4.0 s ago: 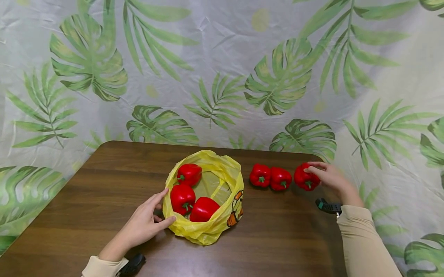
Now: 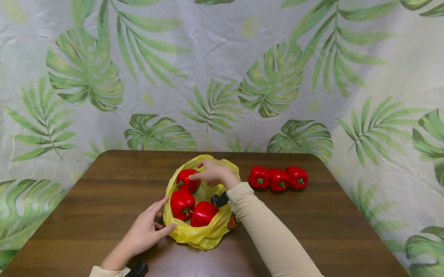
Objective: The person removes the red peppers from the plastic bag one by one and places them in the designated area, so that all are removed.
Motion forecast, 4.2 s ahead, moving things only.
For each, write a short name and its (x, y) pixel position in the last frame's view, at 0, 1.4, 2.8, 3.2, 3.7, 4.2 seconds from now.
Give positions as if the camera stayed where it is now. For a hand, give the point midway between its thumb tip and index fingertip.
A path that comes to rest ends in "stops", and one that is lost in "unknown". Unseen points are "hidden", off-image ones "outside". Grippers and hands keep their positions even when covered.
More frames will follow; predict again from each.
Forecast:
red bell pepper: (188, 181) (188, 182) (204, 179) (210, 176) (217, 172) (225, 173)
right hand: (197, 171) (191, 175) (206, 172) (211, 169) (219, 166) (226, 165)

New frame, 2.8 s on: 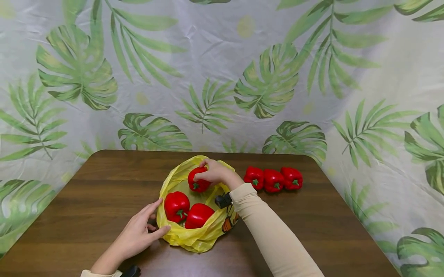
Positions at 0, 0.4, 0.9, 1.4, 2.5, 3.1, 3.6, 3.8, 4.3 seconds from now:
red bell pepper: (199, 180) (205, 177) (212, 173) (220, 174) (241, 174) (252, 176) (259, 182) (261, 185) (264, 191)
right hand: (201, 173) (206, 170) (214, 167) (221, 166) (243, 167) (255, 168) (262, 174) (264, 178) (267, 184)

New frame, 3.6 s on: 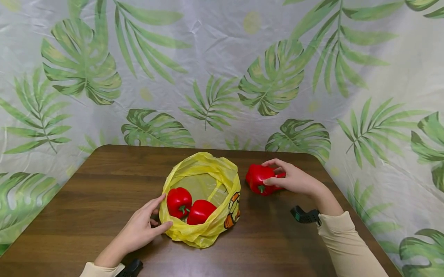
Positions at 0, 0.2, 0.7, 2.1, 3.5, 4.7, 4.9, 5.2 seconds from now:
red bell pepper: (262, 180) (264, 183) (267, 189) (261, 202) stops
right hand: (265, 172) (267, 176) (269, 183) (263, 194) stops

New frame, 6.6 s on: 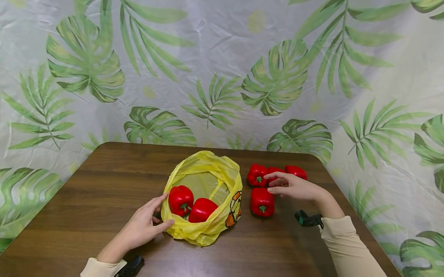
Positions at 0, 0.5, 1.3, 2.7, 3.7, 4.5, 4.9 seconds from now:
right hand: (269, 183) (264, 172) (241, 163) (203, 168) (187, 184) (182, 190) (181, 191)

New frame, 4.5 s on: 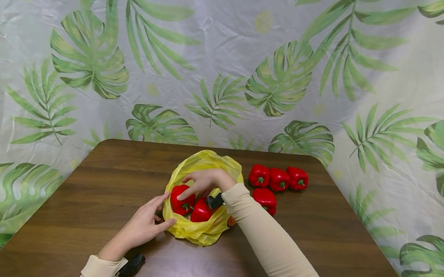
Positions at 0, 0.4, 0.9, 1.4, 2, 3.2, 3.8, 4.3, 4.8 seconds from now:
red bell pepper: (182, 199) (182, 200) (183, 199) (183, 199) (183, 198) (187, 191) (192, 187) (197, 184) (204, 181)
right hand: (184, 189) (183, 190) (183, 190) (185, 190) (184, 190) (188, 182) (192, 178) (197, 175) (205, 172)

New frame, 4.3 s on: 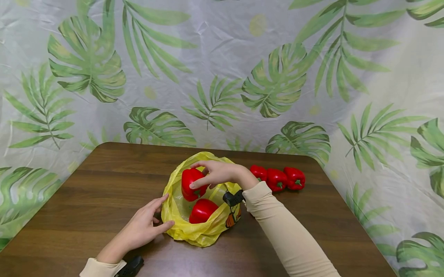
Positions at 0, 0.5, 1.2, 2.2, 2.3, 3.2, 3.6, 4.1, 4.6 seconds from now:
red bell pepper: (194, 185) (202, 182) (212, 181) (231, 180) (232, 180) (267, 187) (281, 193) (289, 196) (292, 199)
right hand: (194, 177) (203, 173) (213, 173) (233, 172) (235, 172) (270, 179) (284, 183) (293, 186) (295, 190)

